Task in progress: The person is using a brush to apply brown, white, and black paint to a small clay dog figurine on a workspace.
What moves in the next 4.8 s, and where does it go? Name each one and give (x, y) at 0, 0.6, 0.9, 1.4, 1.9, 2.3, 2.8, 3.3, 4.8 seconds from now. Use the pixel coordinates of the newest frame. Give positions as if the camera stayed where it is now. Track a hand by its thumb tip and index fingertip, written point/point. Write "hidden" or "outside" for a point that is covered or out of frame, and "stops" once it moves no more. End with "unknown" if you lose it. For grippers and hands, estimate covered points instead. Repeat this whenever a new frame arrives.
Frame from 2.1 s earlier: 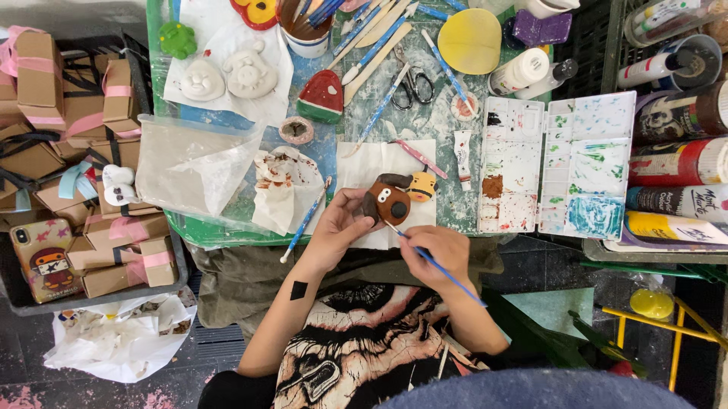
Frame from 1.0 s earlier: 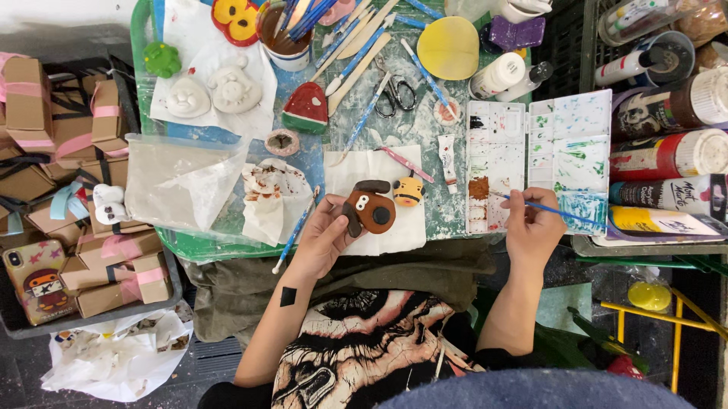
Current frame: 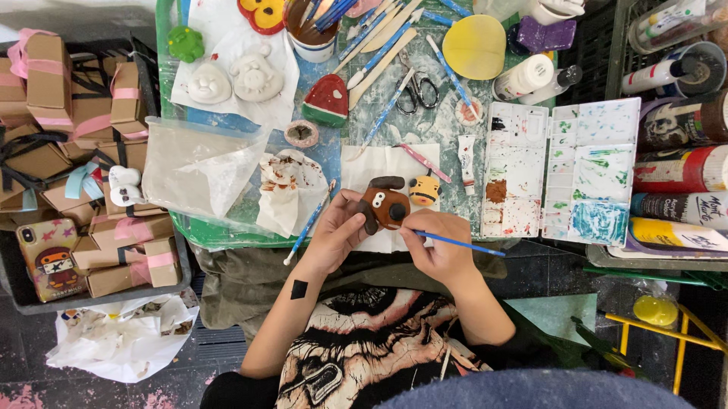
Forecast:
thin blue paintbrush: (447, 240) (436, 229) (430, 229) (430, 226) (424, 231) (430, 226) (426, 229) (434, 229) (437, 269)
right hand: (399, 226)/(408, 226) (391, 218)/(400, 215) (387, 222)/(396, 219) (389, 221)/(398, 217) (381, 221)/(392, 214) (389, 221)/(399, 217) (380, 218)/(391, 210) (393, 222)/(402, 220) (403, 240)/(413, 241)

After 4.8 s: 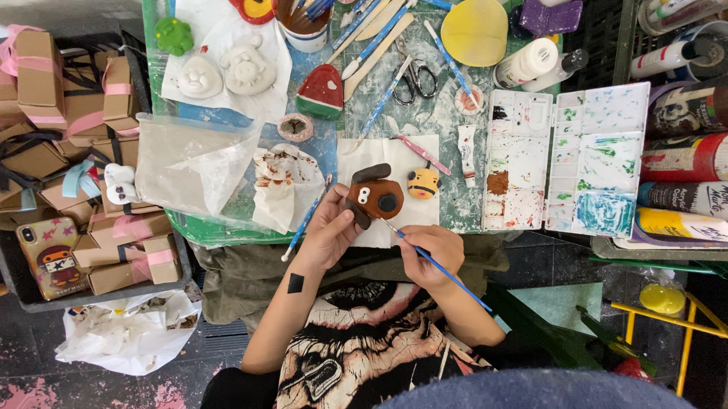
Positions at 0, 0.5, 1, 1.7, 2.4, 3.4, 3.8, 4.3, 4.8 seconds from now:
thin blue paintbrush: (436, 265) (435, 265) (478, 209) (463, 196) (467, 191) (465, 185) (473, 184) (470, 187) (465, 191)
right hand: (400, 235)/(410, 237) (401, 236)/(410, 236) (451, 198)/(446, 200) (432, 188)/(428, 190) (438, 184)/(432, 189) (444, 176)/(434, 182) (458, 172)/(447, 182) (453, 176)/(445, 182) (442, 180)/(435, 187)

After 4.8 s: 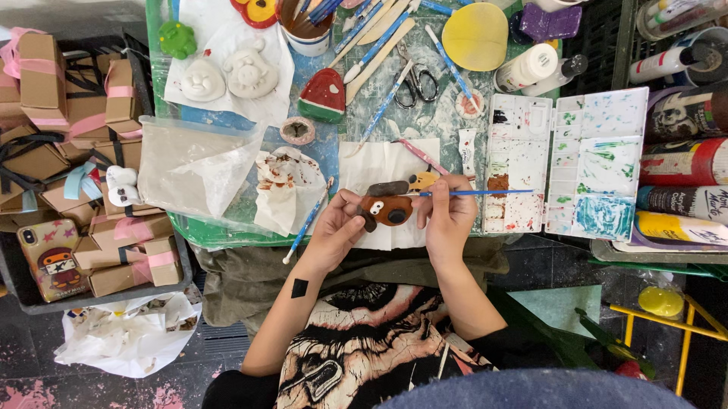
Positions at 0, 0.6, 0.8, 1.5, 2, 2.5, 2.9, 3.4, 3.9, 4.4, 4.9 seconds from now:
thin blue paintbrush: (465, 193) (469, 194) (469, 194) (466, 199) (469, 203) (466, 200) (470, 200) (483, 198) (469, 209) (478, 207) (475, 205)
right hand: (442, 182)/(435, 189) (445, 183)/(438, 190) (446, 182)/(438, 190) (442, 187)/(436, 192) (446, 191)/(439, 198) (442, 188)/(435, 194) (445, 186)/(438, 192) (465, 184)/(459, 188) (440, 197)/(434, 197) (448, 195)/(442, 197) (442, 194)/(435, 196)

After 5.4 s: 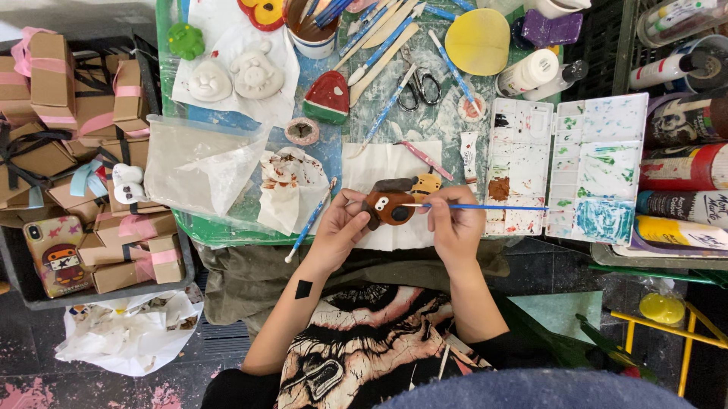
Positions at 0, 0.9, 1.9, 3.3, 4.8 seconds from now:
brown clay dog figurine: (390, 204) (380, 203) (381, 206) (376, 189) (380, 186)
thin blue paintbrush: (473, 207) (478, 197) (443, 210) (474, 205) (449, 207)
left hand: (364, 214)/(363, 201) (358, 214)/(359, 194) (358, 214)/(361, 197) (356, 205)/(356, 195) (354, 199)/(357, 194)
right hand: (438, 198)/(436, 200) (465, 185)/(453, 181) (404, 197)/(426, 199) (455, 195)/(453, 194) (423, 195)/(423, 192)

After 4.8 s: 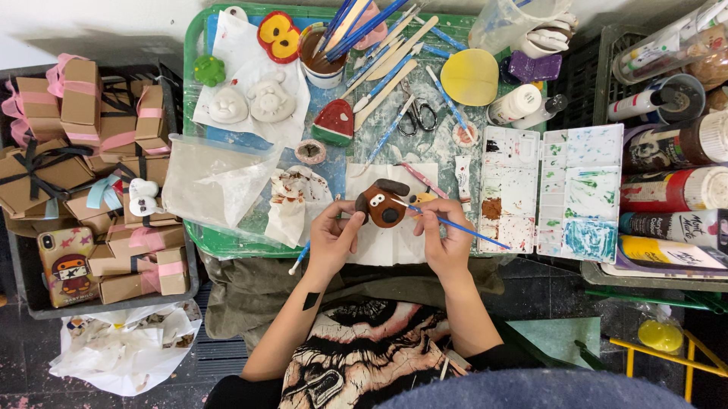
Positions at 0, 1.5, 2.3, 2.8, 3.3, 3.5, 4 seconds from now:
thin blue paintbrush: (450, 224) (485, 229) (455, 236) (456, 240) (458, 225) (463, 223) (468, 222)
right hand: (427, 213)/(426, 210) (487, 223)/(483, 220) (433, 223)/(428, 218) (432, 226)/(428, 222) (434, 216)/(430, 211) (438, 213)/(434, 210) (442, 211)/(438, 208)

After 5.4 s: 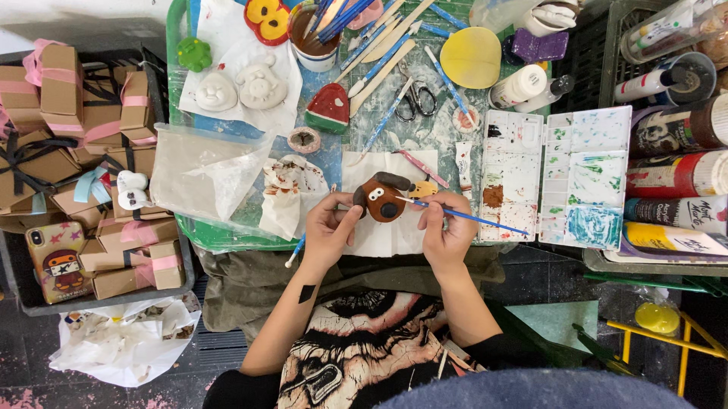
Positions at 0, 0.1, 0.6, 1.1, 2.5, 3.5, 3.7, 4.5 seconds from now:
thin blue paintbrush: (461, 215) (465, 216) (468, 212) (471, 206) (490, 203) (493, 210) (489, 215) (494, 241)
left hand: (357, 209)/(360, 205) (357, 209)/(360, 205) (357, 209)/(359, 205) (357, 209)/(358, 203) (347, 201)/(353, 199) (357, 211)/(358, 204) (361, 215)/(362, 206) (352, 226)/(368, 215)
right hand: (433, 203)/(432, 200) (438, 204)/(438, 201) (442, 200)/(439, 199) (447, 195)/(443, 194) (477, 193)/(472, 192) (469, 198)/(468, 199) (465, 205)/(464, 206) (467, 233)/(446, 231)

